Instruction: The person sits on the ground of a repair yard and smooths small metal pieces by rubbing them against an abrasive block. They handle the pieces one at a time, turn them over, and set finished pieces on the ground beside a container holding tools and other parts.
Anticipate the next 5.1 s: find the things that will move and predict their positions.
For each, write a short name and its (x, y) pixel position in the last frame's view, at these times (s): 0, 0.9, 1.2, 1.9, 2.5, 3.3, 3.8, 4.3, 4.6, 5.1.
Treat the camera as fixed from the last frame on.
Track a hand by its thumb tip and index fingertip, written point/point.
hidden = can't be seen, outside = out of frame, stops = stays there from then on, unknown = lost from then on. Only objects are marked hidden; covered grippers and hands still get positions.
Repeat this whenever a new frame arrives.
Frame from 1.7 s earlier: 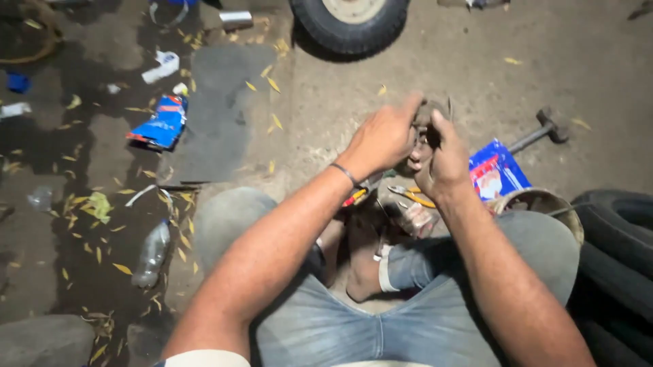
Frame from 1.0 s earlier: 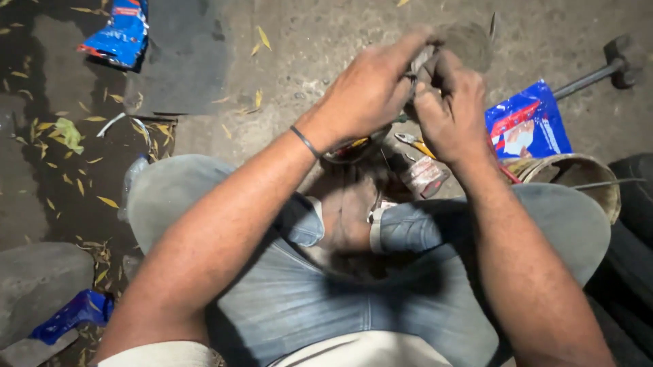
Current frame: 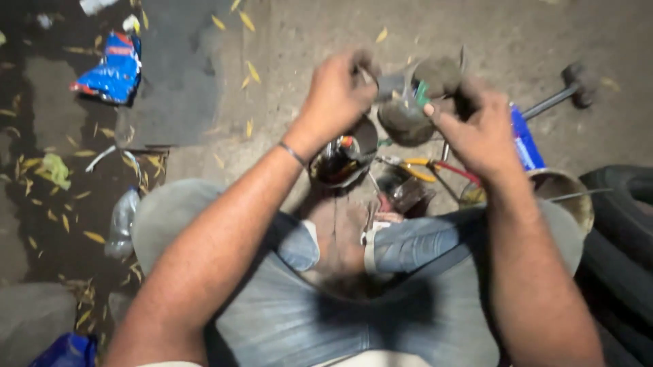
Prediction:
metal valve stem with round grey rubber base: (388, 86) outside (411, 8) (406, 15) (405, 21) (432, 8) (439, 7) outside outside outside
left hand: (373, 85)/(369, 74) (419, 4)/outside (405, 6)/outside (393, 17)/(393, 11) (382, 11)/(396, 9) (412, 7)/(419, 8) outside outside outside outside
right hand: (425, 116)/(434, 100) (439, 28)/(437, 13) (408, 38)/(421, 19) (413, 39)/(416, 34) (419, 36)/(426, 32) (448, 23)/(426, 10) (456, 26)/outside outside/(423, 3) (445, 15)/outside outside

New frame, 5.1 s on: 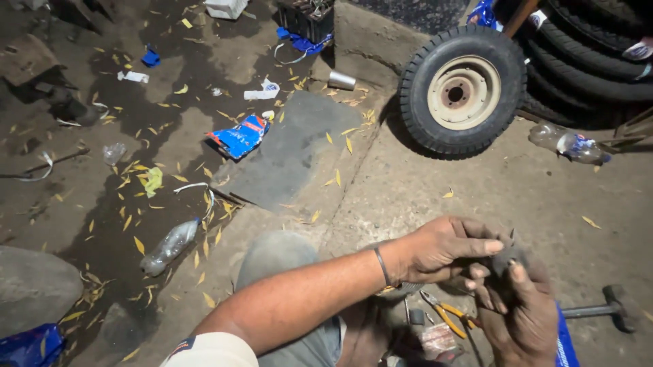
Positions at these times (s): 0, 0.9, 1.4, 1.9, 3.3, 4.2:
metal valve stem with round grey rubber base: (508, 260) (506, 267) hidden hidden (468, 253) (481, 249)
left hand: (493, 243)/(506, 246) (489, 233)/(485, 234) (450, 180)/(446, 177) (461, 210)/(458, 208) (463, 251)/(459, 254) (477, 257)/(474, 251)
right hand: (515, 268)/(500, 248) (525, 277)/(519, 281) (453, 258)/(455, 256) (436, 261)/(436, 263) (473, 251)/(474, 251) (483, 255)/(481, 265)

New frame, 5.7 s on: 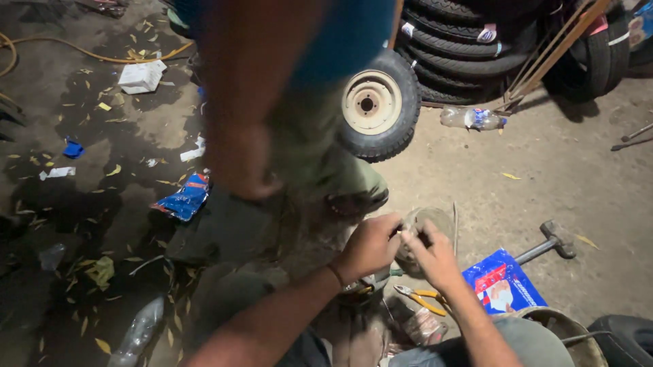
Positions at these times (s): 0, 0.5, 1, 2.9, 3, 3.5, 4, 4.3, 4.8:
metal valve stem with round grey rubber base: (404, 227) (398, 231) (407, 232) (371, 251) (391, 241) (390, 228) (374, 212) (387, 212) (408, 213)
right hand: (407, 233)/(413, 243) (401, 235)/(408, 241) (406, 239)/(411, 242) (384, 264)/(373, 253) (406, 265)/(394, 249) (433, 256)/(430, 252) (388, 308)/(391, 300) (369, 301)/(377, 299) (377, 257)/(385, 258)

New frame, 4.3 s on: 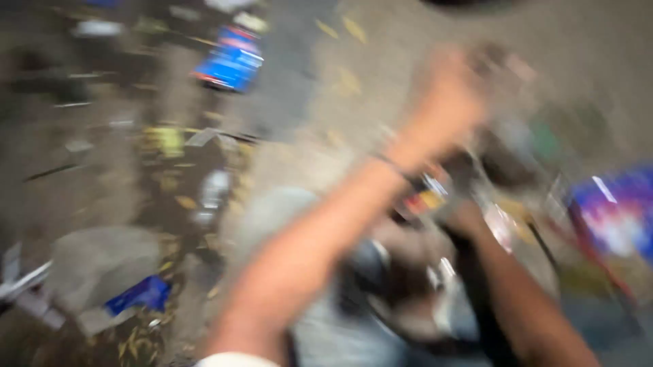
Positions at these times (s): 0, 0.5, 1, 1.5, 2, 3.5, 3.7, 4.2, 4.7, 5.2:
metal valve stem with round grey rubber base: (493, 102) (533, 106) (489, 146) hidden hidden hidden hidden hidden hidden hidden
small tool with orange-brown handle: hidden hidden (546, 134) (541, 124) (545, 128) (593, 169) hidden hidden hidden (576, 168)
left hand: (513, 73)/(503, 62) (558, 68)/(565, 62) (488, 150)/(490, 139) (526, 136)/(527, 129) (529, 137)/(531, 129) (535, 191)/(535, 170) (545, 207)/(541, 196) (557, 176)/(546, 163) (551, 184)/(544, 169) (537, 182)/(534, 167)
right hand: (428, 210)/(439, 208) (453, 162)/(465, 163) (520, 107)/(525, 105) (543, 88)/(540, 88) (556, 91)/(555, 90) outside/(623, 173) outside outside outside/(643, 160) outside/(618, 159)

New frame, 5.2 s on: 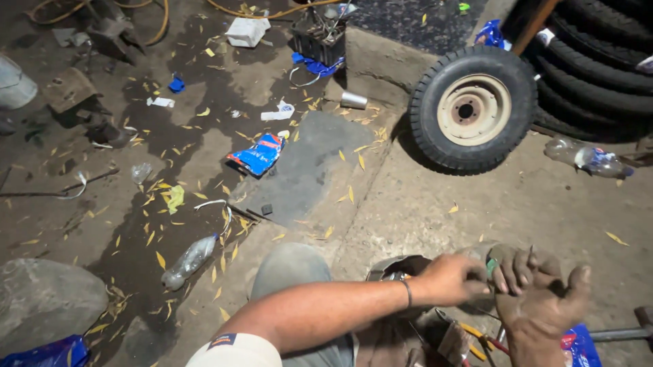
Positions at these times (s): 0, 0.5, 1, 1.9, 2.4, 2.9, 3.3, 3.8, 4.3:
metal valve stem with round grey rubber base: hidden hidden hidden (477, 267) (479, 261) (480, 271) (480, 268) (449, 241) (473, 259)
small tool with orange-brown handle: (510, 280) (507, 280) (504, 280) (495, 262) (503, 264) (504, 267) (503, 272) stops
left hand: (487, 289)/(484, 278) (480, 288)/(483, 273) (476, 284)/(481, 269) (472, 264)/(476, 250) (475, 266)/(479, 250) (474, 271)/(484, 252) (475, 270)/(488, 248) (463, 251)/(464, 231) (480, 238)/(474, 216)
right hand: (591, 282)/(533, 277) (582, 277)/(523, 266) (549, 258)/(510, 258) (489, 264)/(491, 254) (491, 261)/(500, 249) (493, 265)/(509, 248) (493, 268)/(500, 258) (478, 280)/(482, 275) (490, 270)/(507, 272)

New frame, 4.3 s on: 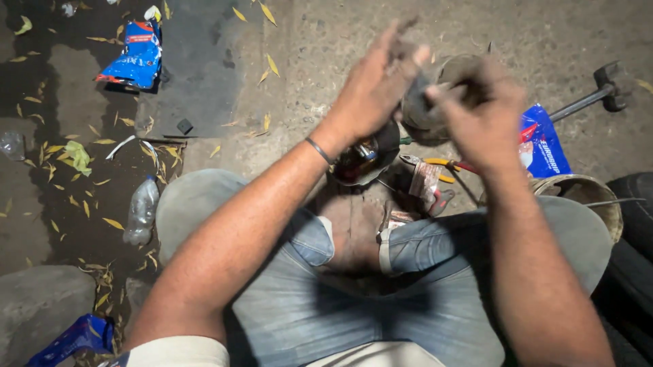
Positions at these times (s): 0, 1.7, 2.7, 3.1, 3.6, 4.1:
metal valve stem with round grey rubber base: (418, 87) hidden (400, 74) (410, 81) stops
small tool with orange-brown handle: (456, 92) hidden (464, 63) (459, 77) (458, 74) (457, 71)
right hand: (442, 92)/(462, 86) (336, 139)/(342, 133) (450, 73)/(452, 65) (449, 74)/(449, 70) (448, 73)/(453, 61) (443, 72)/(448, 60)

